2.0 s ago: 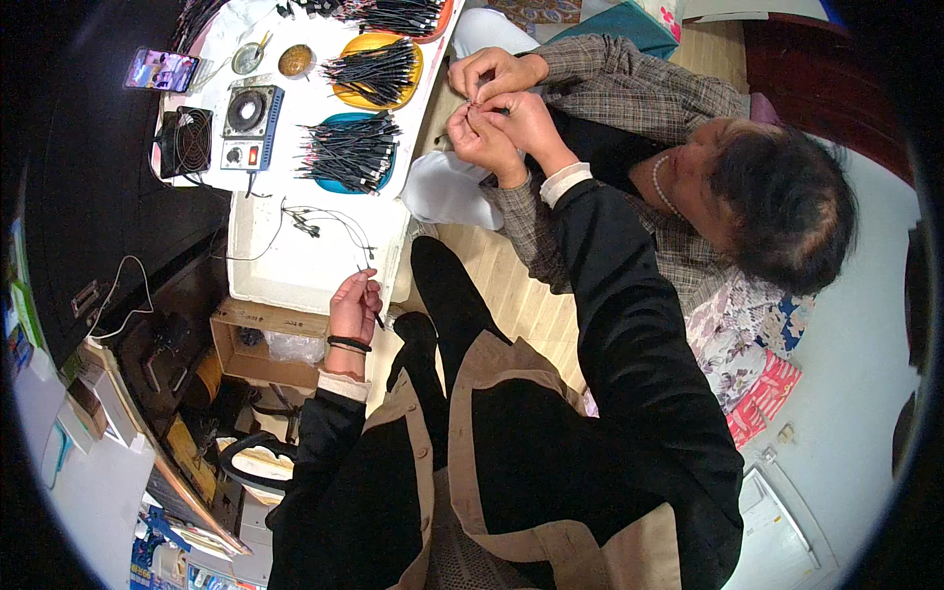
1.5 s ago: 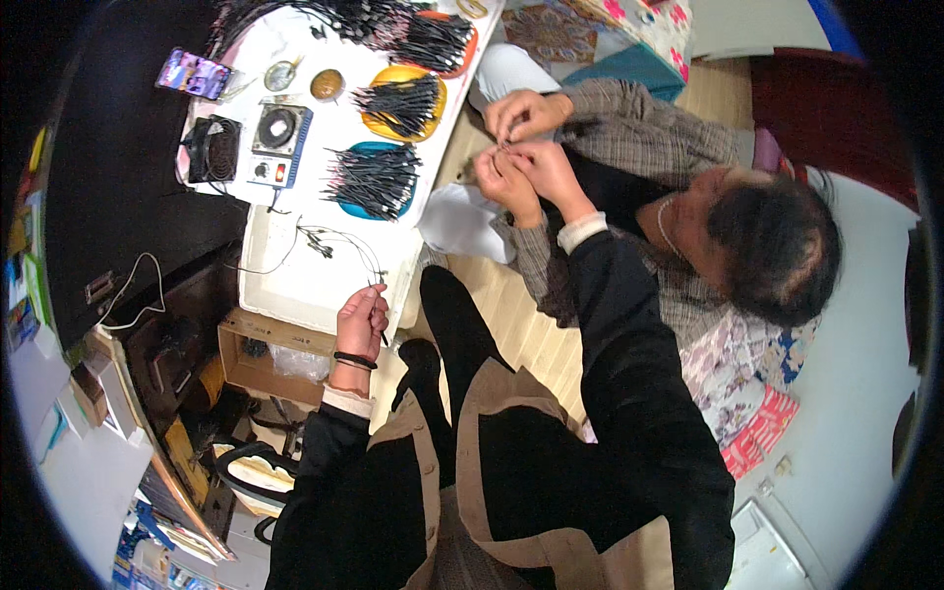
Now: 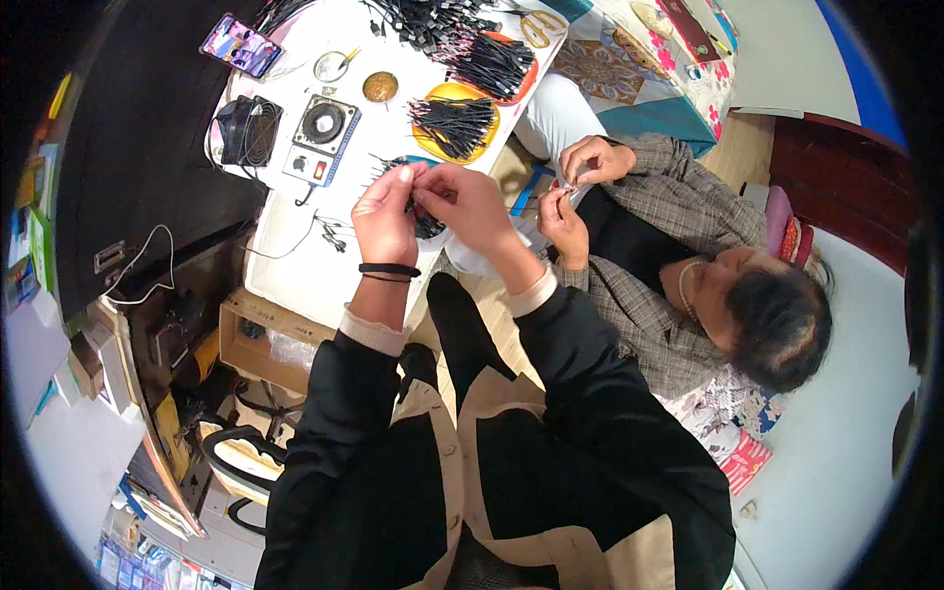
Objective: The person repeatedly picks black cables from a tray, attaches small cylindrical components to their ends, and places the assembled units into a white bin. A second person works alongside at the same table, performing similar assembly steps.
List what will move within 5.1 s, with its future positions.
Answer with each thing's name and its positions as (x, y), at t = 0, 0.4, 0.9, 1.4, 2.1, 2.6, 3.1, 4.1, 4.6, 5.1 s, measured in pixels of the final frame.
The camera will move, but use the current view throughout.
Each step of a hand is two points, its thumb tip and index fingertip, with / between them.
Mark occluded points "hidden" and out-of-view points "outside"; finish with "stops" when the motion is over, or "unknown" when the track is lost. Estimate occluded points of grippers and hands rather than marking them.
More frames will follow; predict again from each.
bunch of short black cables: (411, 195) (389, 240) (385, 259) (374, 339) (352, 478) (366, 394) (368, 399) (418, 483) (520, 578) (487, 532)
short black cable: hidden hidden (507, 16) (405, 314) hidden hidden hidden hidden hidden hidden
long black cable: hidden hidden hidden hidden hidden hidden hidden (442, 460) (520, 534) hidden
left hand: (402, 169)/(414, 164) (373, 194)/(383, 196) (371, 210)/(381, 210) (342, 295)/(357, 285) (321, 460)/(329, 454) (350, 368)/(363, 373) (349, 381)/(361, 386) (411, 460)/(422, 465) (522, 576)/(532, 572) (480, 529)/(490, 518)
right hand: (425, 181)/(428, 176) (501, 56)/(506, 53) (506, 45)/(508, 46) (419, 304)/(426, 294) (394, 434)/(394, 426) outside outside (453, 497)/(461, 494) (556, 516)/(539, 500) (499, 534)/(509, 524)

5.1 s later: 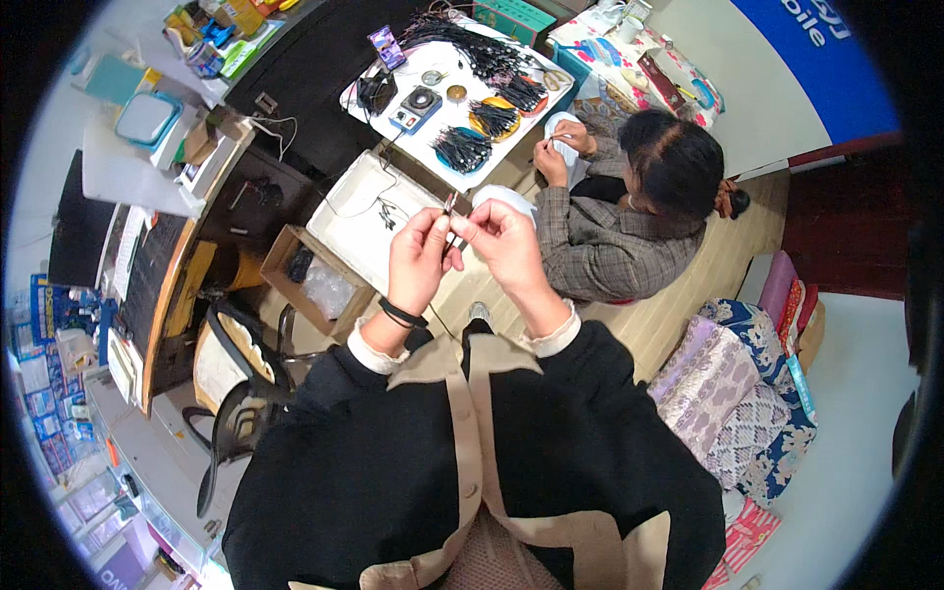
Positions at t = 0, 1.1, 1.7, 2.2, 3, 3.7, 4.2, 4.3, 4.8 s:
bunch of short black cables: (447, 240) (435, 233) (437, 234) (440, 227) (437, 221) (437, 234) stops
right hand: (456, 227)/(466, 232) (446, 219)/(446, 217) (451, 215)/(447, 213) (447, 220)/(446, 215) (446, 218)/(447, 215) (445, 226)/(446, 222) stops

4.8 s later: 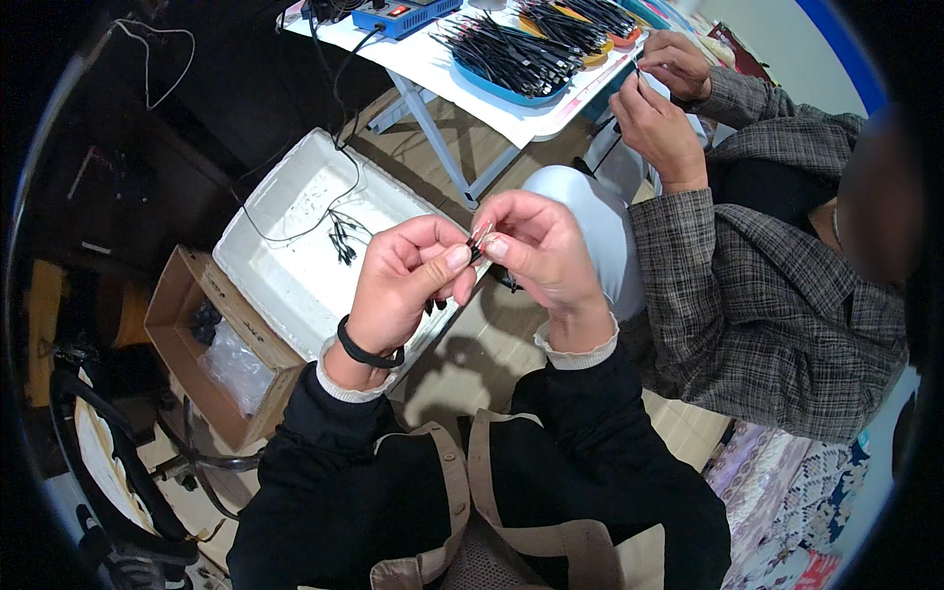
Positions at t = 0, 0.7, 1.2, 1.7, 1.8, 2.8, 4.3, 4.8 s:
bunch of short black cables: (466, 257) (465, 251) (467, 257) (470, 260) (470, 259) (459, 253) (481, 224) (532, 204)
left hand: (465, 247)/(470, 254) (462, 244)/(466, 248) (460, 247)/(474, 247) (464, 251)/(477, 253) (464, 248)/(478, 248) (468, 240)/(481, 231) (507, 189)/(513, 207) (575, 166)/(581, 183)
right hand: (489, 242)/(480, 229) (494, 231)/(486, 222) (488, 236)/(481, 226) (493, 239)/(490, 228) (491, 235)/(488, 224) (494, 216)/(481, 220) (517, 178)/(488, 180) (576, 156)/(538, 144)

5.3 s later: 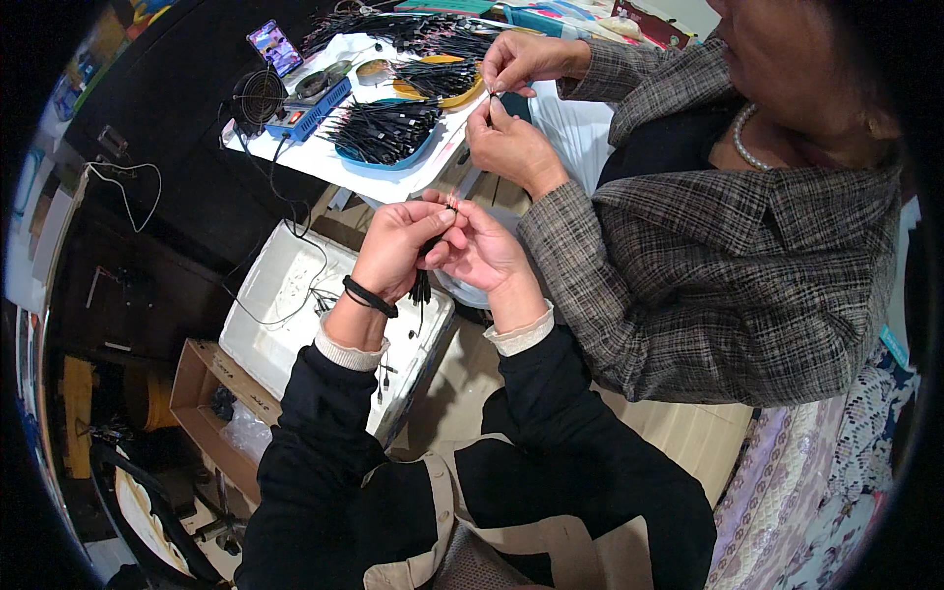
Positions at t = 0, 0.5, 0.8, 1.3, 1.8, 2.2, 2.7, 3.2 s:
bunch of short black cables: (425, 254) (398, 249) (381, 235) (382, 240) (382, 240) (376, 247) (368, 254) (365, 269)
left hand: (448, 211)/(460, 225) (421, 202)/(434, 213) (405, 187)/(418, 198) (408, 189)/(421, 200) (410, 192)/(422, 201) (403, 200)/(416, 209) (393, 210)/(406, 217) (389, 224)/(403, 230)
right hand: (460, 198)/(426, 197) (431, 191)/(406, 180) (415, 173)/(392, 167) (417, 172)/(394, 162) (414, 176)/(397, 167) (407, 182)/(392, 173) (398, 192)/(384, 184) (395, 205)/(381, 195)

